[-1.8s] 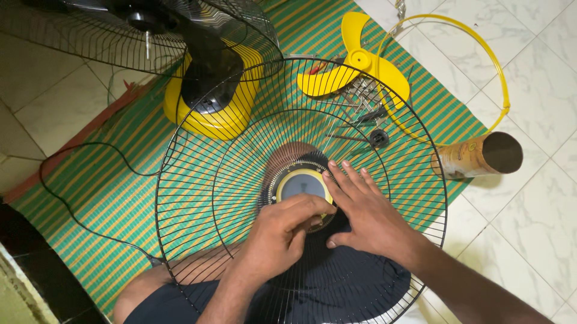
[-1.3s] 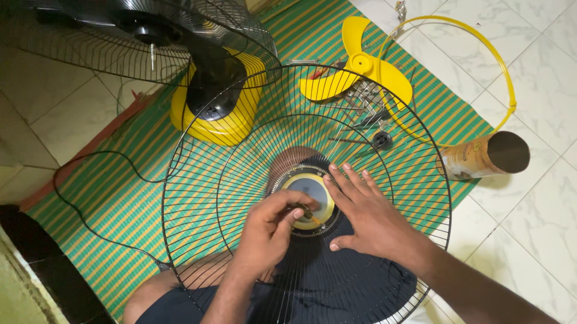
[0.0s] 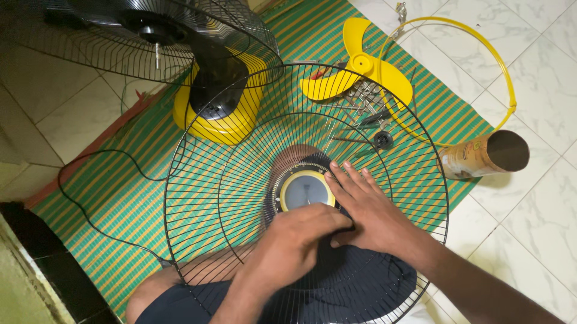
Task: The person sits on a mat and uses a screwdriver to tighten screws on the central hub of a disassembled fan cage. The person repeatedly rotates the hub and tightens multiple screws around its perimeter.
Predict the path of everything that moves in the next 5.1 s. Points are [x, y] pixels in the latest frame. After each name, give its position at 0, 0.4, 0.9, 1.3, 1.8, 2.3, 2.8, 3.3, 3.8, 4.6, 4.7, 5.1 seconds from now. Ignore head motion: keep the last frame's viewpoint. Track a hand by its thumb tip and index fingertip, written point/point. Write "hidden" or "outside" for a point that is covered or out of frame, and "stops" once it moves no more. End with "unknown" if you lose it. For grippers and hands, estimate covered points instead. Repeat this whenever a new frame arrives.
left hand: [319, 236]/[347, 218] [340, 239]/[365, 233] [334, 240]/[354, 231] [331, 239]/[349, 227] [335, 248]/[348, 228] [354, 240]/[344, 229] [338, 240]/[348, 210] [340, 251]/[368, 233] [353, 242]/[352, 228] [344, 239]/[365, 221] [345, 237]/[365, 217] [353, 240]/[356, 218]
right hand: [334, 245]/[327, 172] [333, 241]/[329, 174] [335, 241]/[329, 174] [331, 241]/[329, 174] [344, 233]/[325, 173] [345, 240]/[326, 173] [334, 240]/[328, 173] [336, 222]/[330, 172] [342, 235]/[328, 173] [336, 224]/[329, 171] [336, 228]/[329, 173] [337, 238]/[328, 173]

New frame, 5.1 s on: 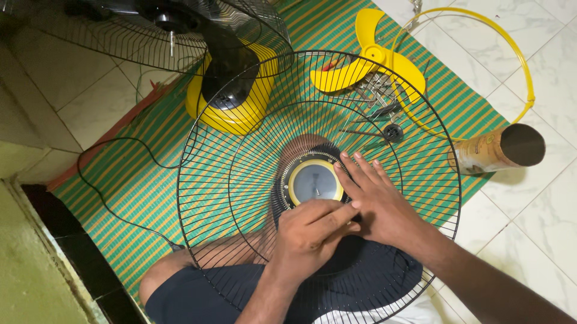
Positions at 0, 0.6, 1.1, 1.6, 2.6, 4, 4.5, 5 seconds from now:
small screwdriver with orange shaft: hidden [333, 211] hidden hidden hidden [320, 219] [357, 210] [370, 178]
left hand: [358, 227]/[362, 204] [349, 230]/[358, 205] [343, 230]/[356, 203] [351, 220]/[333, 205] [339, 225]/[332, 219] [323, 208]/[327, 194] [268, 225]/[236, 196] [201, 234]/[199, 215]
right hand: [343, 228]/[336, 163] [338, 227]/[338, 163] [339, 231]/[338, 165] [340, 232]/[337, 162] [342, 234]/[336, 162] [336, 230]/[333, 174] [352, 216]/[343, 201] [366, 191]/[383, 148]

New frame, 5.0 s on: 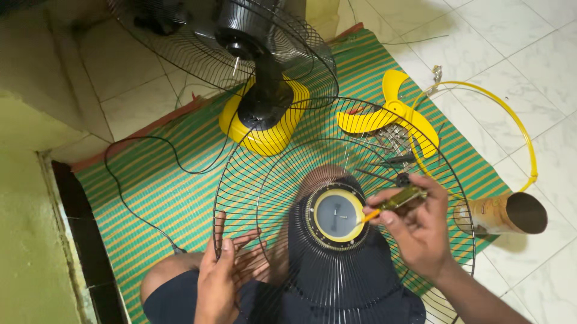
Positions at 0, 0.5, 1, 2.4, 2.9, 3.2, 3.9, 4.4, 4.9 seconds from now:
black wire fan cage with yellow-ringed hub: [338, 215] [336, 222] [334, 223] stops
small screwdriver with orange shaft: [395, 204] [330, 208] [329, 208] [321, 212] [324, 209] [326, 211] [316, 210] [321, 213] [330, 195]
left hand: [225, 233]/[223, 217] [232, 250]/[219, 221] [232, 252]/[217, 222] [233, 253]/[216, 220] [233, 253]/[215, 219] [234, 254]/[216, 223] [237, 255]/[219, 222] [235, 249]/[186, 220] [312, 231]/[339, 209]
right hand: [389, 216]/[410, 178] [328, 213]/[332, 196] [327, 213]/[332, 195] [325, 217]/[318, 203] [321, 214]/[326, 199] [321, 206]/[329, 193] [318, 219]/[315, 200] [318, 221]/[313, 176] [333, 222]/[341, 165]

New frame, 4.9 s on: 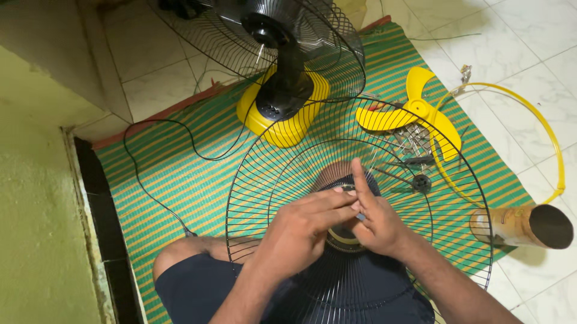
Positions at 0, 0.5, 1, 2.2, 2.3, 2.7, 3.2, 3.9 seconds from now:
small screwdriver with orange shaft: [348, 191] hidden hidden [342, 206] [337, 206] [329, 201] hidden hidden
left hand: [328, 226]/[357, 206] [320, 216]/[340, 201] [335, 224]/[356, 207] [352, 210]/[346, 196] [349, 206]/[336, 199] [332, 212]/[351, 185] [332, 224]/[361, 204] [345, 210]/[356, 185]
right hand: [348, 218]/[362, 161] [336, 244]/[341, 170] [343, 260]/[331, 183] [342, 258]/[330, 187] [343, 260]/[332, 186] [344, 260]/[334, 185] [344, 261]/[331, 188] [344, 260]/[329, 191]

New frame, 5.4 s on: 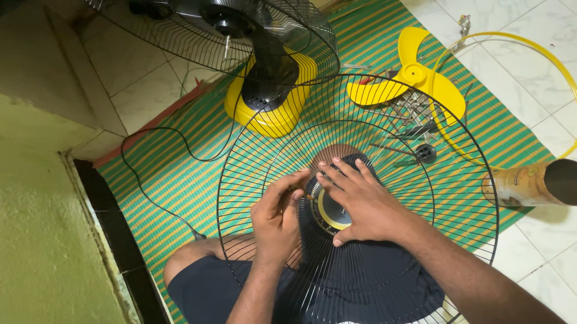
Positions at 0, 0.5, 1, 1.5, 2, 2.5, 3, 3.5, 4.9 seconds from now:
left hand: [300, 192]/[302, 174] [301, 194]/[303, 178] [325, 207]/[329, 195] [321, 204]/[322, 188] [313, 195]/[298, 181] [313, 193]/[297, 183] [314, 194]/[298, 184] [315, 195]/[297, 185] [304, 216]/[322, 197]

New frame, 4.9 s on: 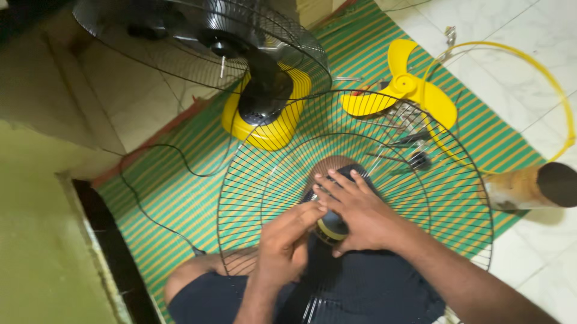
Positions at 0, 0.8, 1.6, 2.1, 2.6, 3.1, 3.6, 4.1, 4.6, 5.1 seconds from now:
small screwdriver with orange shaft: hidden [311, 212] [308, 206] [306, 203] hidden hidden hidden [291, 213] hidden hidden
left hand: [304, 228]/[322, 209] [323, 223]/[331, 202] [314, 220]/[324, 196] [317, 211]/[322, 193] [322, 221]/[332, 201] [322, 219]/[326, 200] [326, 218]/[314, 201] [308, 210]/[293, 199] [309, 223]/[313, 212] [322, 223]/[326, 214]
right hand: [339, 258]/[315, 190] [336, 259]/[317, 186] [337, 258]/[316, 190] [336, 258]/[314, 186] [336, 258]/[315, 185] [336, 258]/[314, 185] [337, 258]/[315, 185] [337, 258]/[315, 185] [338, 226]/[319, 185] [340, 199]/[323, 177]

